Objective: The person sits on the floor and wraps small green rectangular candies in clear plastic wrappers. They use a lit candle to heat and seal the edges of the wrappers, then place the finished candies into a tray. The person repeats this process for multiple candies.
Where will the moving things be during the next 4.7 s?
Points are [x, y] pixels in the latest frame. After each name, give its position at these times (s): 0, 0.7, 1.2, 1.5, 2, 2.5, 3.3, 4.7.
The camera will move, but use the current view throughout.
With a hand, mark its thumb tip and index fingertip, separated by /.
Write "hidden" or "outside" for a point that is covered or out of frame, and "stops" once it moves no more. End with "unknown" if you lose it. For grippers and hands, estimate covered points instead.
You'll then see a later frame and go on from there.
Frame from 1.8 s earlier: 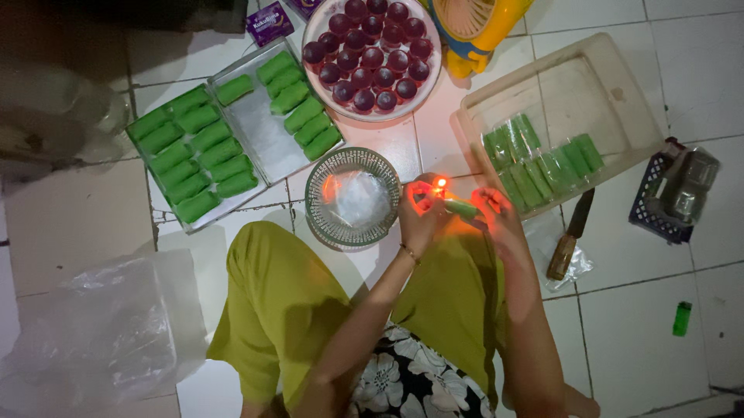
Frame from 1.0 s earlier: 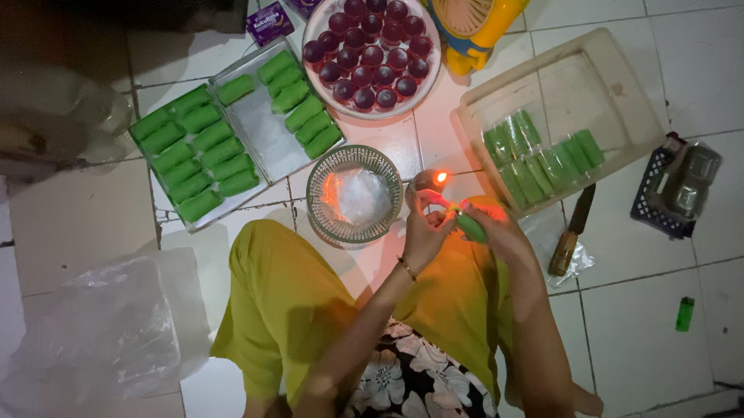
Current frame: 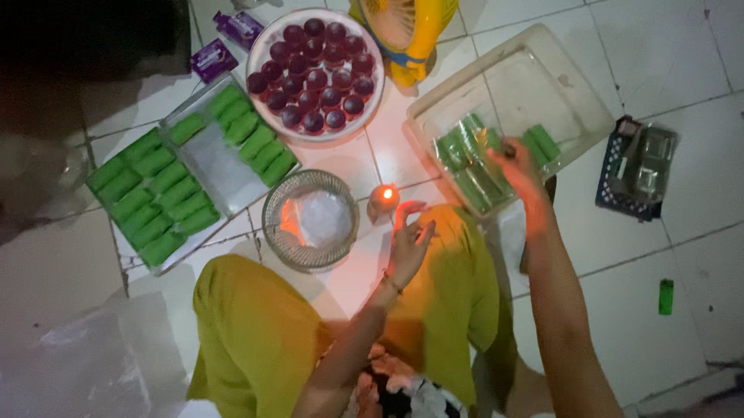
green rolled candy in clear wrapper: [493, 151] [486, 135] [498, 131] stops
green rolled candy: [278, 168] [278, 168] [278, 168] [278, 168] [278, 168] [278, 168] [278, 168] [295, 177]
clear plastic wrapper: hidden hidden hidden hidden [322, 223] [323, 227] [314, 229] [300, 238]
left hand: [431, 225]/[421, 207] [431, 237]/[427, 222] [399, 242]/[400, 231] [334, 257]/[334, 247] [301, 270]/[297, 261] [304, 268]/[299, 261] [320, 241]/[326, 235] [288, 260]/[300, 249]
right hand: [486, 152]/[490, 144] [471, 133]/[469, 117] [467, 180]/[464, 175] [378, 257]/[380, 251] [336, 226]/[331, 217] [338, 228]/[338, 219] [318, 219]/[321, 215] [313, 181]/[307, 162]

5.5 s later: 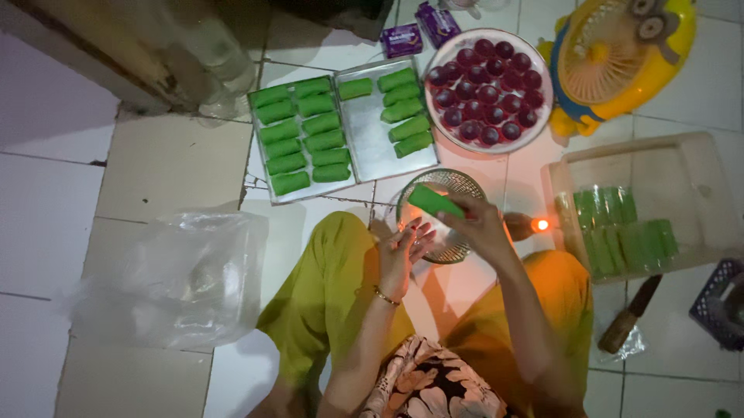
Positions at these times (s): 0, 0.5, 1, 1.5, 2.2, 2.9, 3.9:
green rolled candy: [436, 203] [452, 231] [451, 240] [448, 242] [450, 271] [448, 259] [448, 269]
clear plastic wrapper: [421, 226] [436, 224] [437, 238] [440, 242] [446, 263] [445, 257] [446, 267]
left hand: [411, 230]/[419, 223] [423, 240]/[432, 233] [422, 238]/[434, 231] [430, 244]/[438, 235] [437, 236]/[454, 247] [443, 258]/[452, 246] [435, 240]/[453, 253]
right hand: [441, 216]/[440, 196] [453, 245]/[459, 224] [438, 260]/[456, 230] [444, 254]/[457, 234] [450, 283]/[450, 260] [463, 258]/[461, 242] [453, 283]/[451, 261]

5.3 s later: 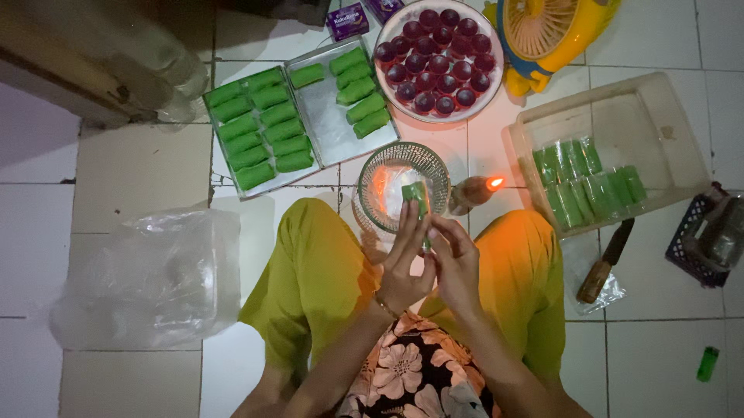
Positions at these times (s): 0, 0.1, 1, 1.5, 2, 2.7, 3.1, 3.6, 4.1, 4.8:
green rolled candy: [417, 211] [418, 212] [450, 223] [466, 222] [462, 217] [462, 207] [459, 203] [463, 203] [465, 201] [470, 201]
clear plastic wrapper: [417, 209] [418, 210] [450, 222] [466, 221] [462, 216] [463, 205] [459, 202] [463, 202] [465, 200] [470, 200]
left hand: [429, 248]/[428, 214] [427, 253]/[426, 216] [451, 222]/[450, 219] [466, 231]/[465, 217] [452, 217]/[450, 213] [451, 206]/[446, 201] [450, 205]/[440, 202] [453, 204]/[447, 199] [452, 204]/[445, 200] [458, 203]/[453, 197]
right hand: [435, 232]/[429, 218] [435, 230]/[429, 220] [477, 225]/[473, 225] [499, 220]/[497, 223] [489, 218]/[489, 219] [485, 203]/[479, 201] [485, 202]/[479, 198] [491, 200]/[481, 198] [492, 195]/[481, 196] [499, 197]/[489, 198]

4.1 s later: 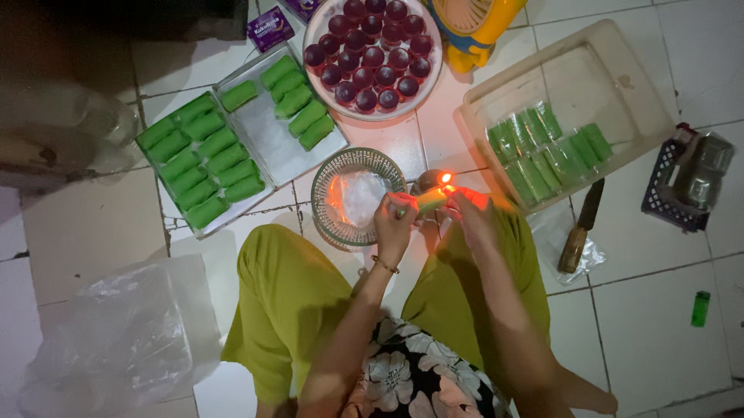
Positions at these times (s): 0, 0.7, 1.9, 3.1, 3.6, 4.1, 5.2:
green rolled candy: [428, 201] [435, 198] [445, 201] [454, 211] [446, 197] [445, 201] [438, 200]
clear plastic wrapper: [428, 200] [435, 197] [445, 200] [454, 210] [446, 196] [445, 200] [439, 198]
left hand: [415, 206]/[408, 204] [422, 203]/[416, 197] [427, 204]/[422, 198] [438, 209]/[429, 199] [428, 196]/[422, 190] [433, 196]/[425, 189] [428, 195]/[416, 184]
right hand: [454, 190]/[444, 192] [465, 188]/[455, 189] [468, 195]/[469, 186] [467, 191]/[468, 188] [465, 189]/[464, 183] [472, 190]/[470, 186] [459, 189]/[455, 185]

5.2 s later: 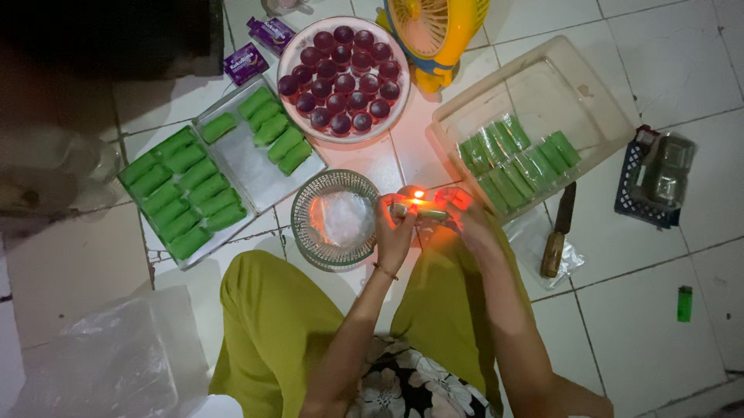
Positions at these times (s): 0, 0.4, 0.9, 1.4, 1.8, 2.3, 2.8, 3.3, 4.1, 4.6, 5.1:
green rolled candy: [424, 212] [435, 214] [437, 223] [434, 214] [441, 216] [445, 235] [453, 243] [495, 194] [532, 128] stops
clear plastic wrapper: [424, 211] [435, 213] [437, 221] [434, 213] [441, 215] [445, 234] [453, 243] [495, 194] [532, 128] stops
left hand: [413, 209]/[402, 198] [421, 208]/[407, 199] [434, 223]/[418, 207] [423, 209]/[408, 198] [428, 209]/[409, 198] [435, 228]/[418, 213] [426, 230]/[423, 224] [435, 238]/[430, 227] [440, 248]/[437, 236] [421, 253]/[421, 244] [338, 260]/[342, 251]
right hand: [443, 201]/[440, 197] [453, 203]/[449, 199] [444, 209]/[438, 212] [444, 198]/[441, 195] [448, 198]/[441, 199] [446, 224]/[437, 232] [452, 251]/[446, 236] [482, 198]/[477, 193] [526, 118]/[525, 115] [506, 165]/[509, 163] [368, 239]/[374, 225]

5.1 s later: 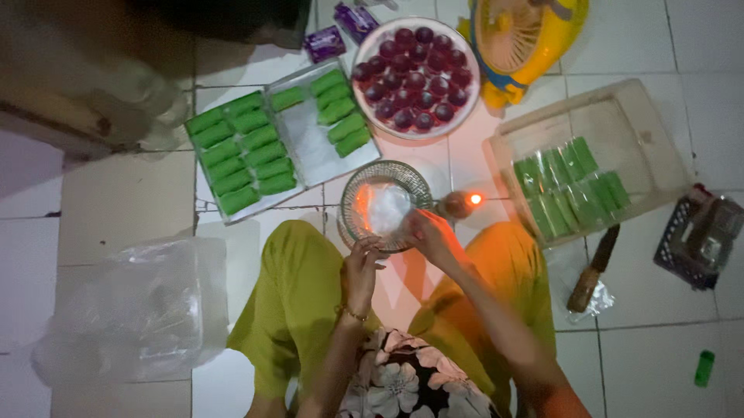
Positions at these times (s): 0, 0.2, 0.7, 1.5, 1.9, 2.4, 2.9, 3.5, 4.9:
clear plastic wrapper: hidden hidden [384, 212] [384, 219] [386, 212] [387, 204] [364, 208] [364, 217] [363, 217]
left hand: [375, 248]/[379, 241] [363, 250]/[368, 243] [360, 253]/[364, 247] [381, 235]/[384, 231] [352, 238]/[350, 254] [399, 229]/[367, 201] [337, 225]/[345, 219] [327, 232]/[333, 224] [324, 229]/[334, 221]
right hand: [407, 234]/[416, 222] [383, 218]/[388, 202] [390, 211]/[390, 208] [393, 208]/[396, 208] [418, 181]/[423, 181] [406, 181]/[410, 180] [374, 173]/[378, 172] [373, 150]/[371, 148] [365, 156]/[361, 150]

